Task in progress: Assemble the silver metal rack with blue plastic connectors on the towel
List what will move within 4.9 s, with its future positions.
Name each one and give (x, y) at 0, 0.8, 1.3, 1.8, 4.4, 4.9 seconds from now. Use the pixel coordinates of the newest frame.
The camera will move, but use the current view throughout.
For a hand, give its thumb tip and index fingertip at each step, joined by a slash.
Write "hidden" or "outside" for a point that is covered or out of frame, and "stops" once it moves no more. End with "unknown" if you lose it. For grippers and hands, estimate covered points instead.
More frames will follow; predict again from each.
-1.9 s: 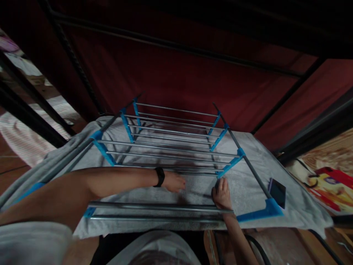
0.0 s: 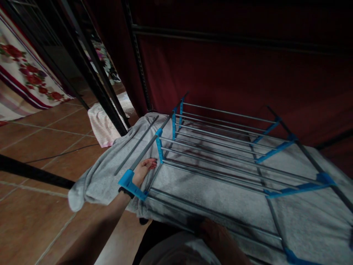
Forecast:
bunch of silver metal rods: (210, 220) (211, 218) (213, 222) (216, 203) (216, 209) (216, 209)
right hand: (206, 235)/(201, 235) (191, 211)/(188, 198) (205, 222)/(199, 211) (207, 205)/(201, 191) (193, 169)/(191, 169) (194, 170)/(192, 164)

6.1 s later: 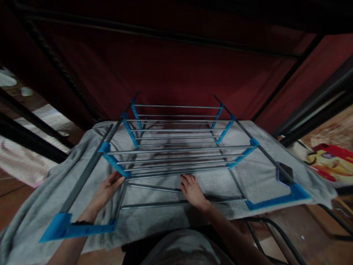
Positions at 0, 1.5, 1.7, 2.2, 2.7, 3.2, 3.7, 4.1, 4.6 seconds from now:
silver metal rack with blue connectors: (178, 150) (182, 157) (183, 156) (184, 156) (184, 156) (184, 157) (184, 156) (176, 150) (177, 150)
left hand: (126, 177)/(126, 171) (127, 183)/(128, 176) (129, 182)/(130, 179) (129, 182)/(130, 180) (130, 181)/(131, 180) (129, 181)/(130, 180) (130, 180)/(130, 179) (131, 178)/(129, 177) (131, 178)/(127, 180)
right hand: (182, 185)/(179, 179) (183, 181)/(178, 174) (177, 177)/(172, 171) (175, 175)/(172, 173) (175, 175)/(171, 173) (175, 175)/(171, 173) (174, 176)/(170, 173) (173, 176)/(168, 172) (174, 174)/(168, 170)

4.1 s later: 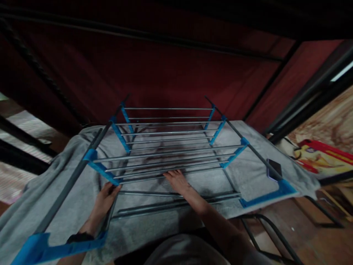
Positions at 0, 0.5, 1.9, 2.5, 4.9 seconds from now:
right hand: (167, 179)/(162, 176) (168, 178)/(162, 174) (170, 178)/(164, 176) (171, 179)/(166, 176) (224, 169)/(224, 169)

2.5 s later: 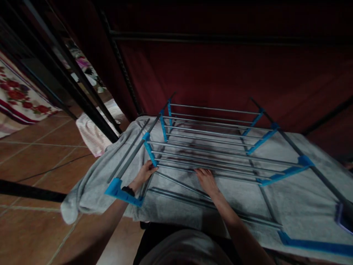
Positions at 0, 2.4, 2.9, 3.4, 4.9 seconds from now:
right hand: (198, 176)/(194, 171) (262, 186)/(262, 186) (260, 186)/(260, 184) unknown

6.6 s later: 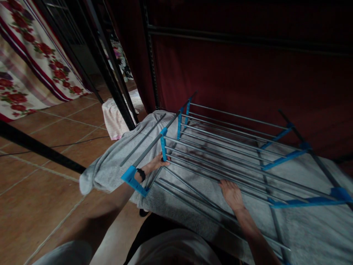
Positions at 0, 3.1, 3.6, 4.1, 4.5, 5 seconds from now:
silver metal rack with blue connectors: (220, 162) (216, 151) (217, 156) (216, 155) (213, 151) (214, 151)
right hand: (220, 185)/(220, 186) (288, 198)/(291, 195) (286, 198)/(290, 195) (275, 202)/(289, 199) (221, 212)/(219, 202) (216, 215)/(215, 201)

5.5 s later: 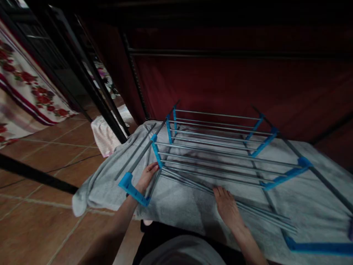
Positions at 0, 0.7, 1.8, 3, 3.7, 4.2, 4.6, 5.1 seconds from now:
bunch of silver metal rods: (218, 194) (218, 188) (218, 195) (211, 192) stops
single silver metal rod: hidden hidden hidden (212, 202) (212, 204) (211, 205) (215, 205) (205, 199)
left hand: (160, 166)/(161, 165) (158, 167)/(159, 165) (148, 187)/(148, 187) (128, 168)/(136, 163) (128, 168)/(137, 164) (123, 169)/(141, 163) (125, 168)/(140, 165) unknown
right hand: (223, 200)/(212, 192) (221, 194)/(216, 186) (222, 202)/(216, 194) (223, 209)/(216, 199) (229, 216)/(218, 203) (233, 218)/(219, 204) (231, 215)/(217, 201) (226, 207)/(215, 196)

